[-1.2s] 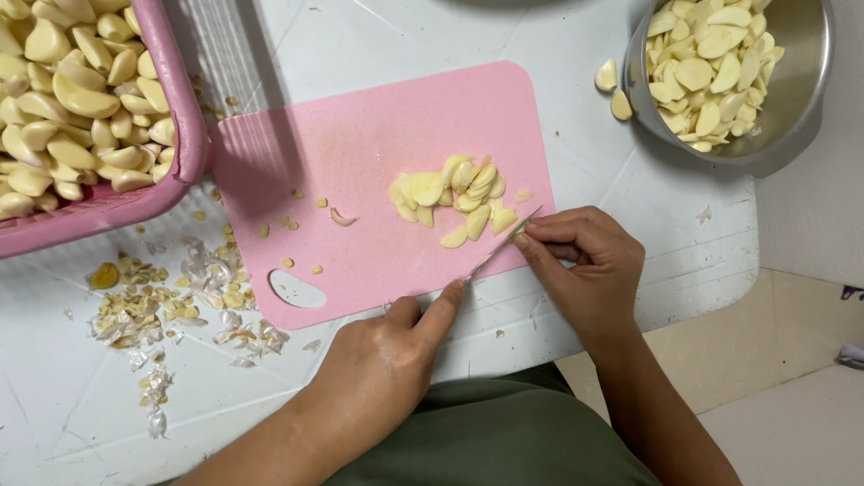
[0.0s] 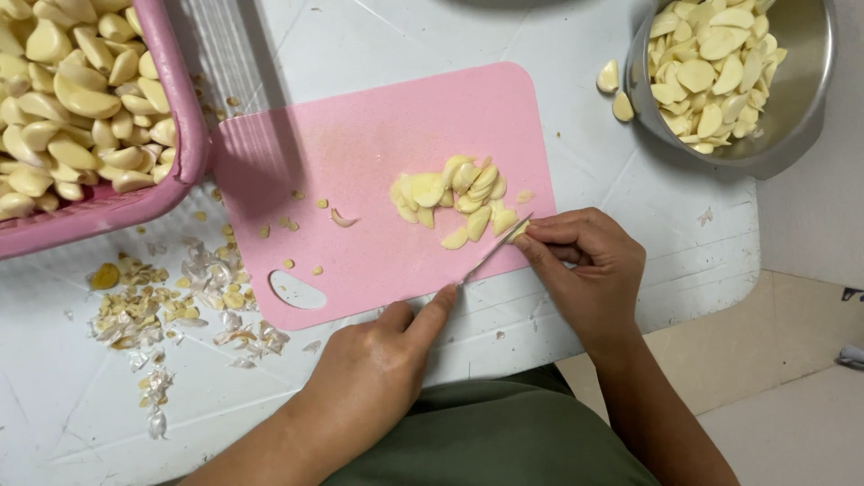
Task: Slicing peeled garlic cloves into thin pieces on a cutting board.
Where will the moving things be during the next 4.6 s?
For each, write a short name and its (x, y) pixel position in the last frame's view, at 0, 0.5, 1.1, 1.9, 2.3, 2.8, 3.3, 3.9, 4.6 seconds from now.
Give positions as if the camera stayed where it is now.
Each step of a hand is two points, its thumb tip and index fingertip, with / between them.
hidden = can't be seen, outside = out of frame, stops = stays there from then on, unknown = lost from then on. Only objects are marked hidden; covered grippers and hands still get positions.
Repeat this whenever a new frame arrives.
small paring knife: (481, 263) (475, 275) (489, 260) (494, 251) (486, 264) (473, 274) (476, 273) (489, 259) (475, 262)
left hand: (402, 349)/(447, 288) (401, 351)/(442, 300) (408, 346)/(455, 288) (415, 329)/(464, 271) (412, 347)/(451, 288) (401, 353)/(441, 297) (398, 353)/(443, 295) (408, 339)/(455, 282) (405, 341)/(443, 283)

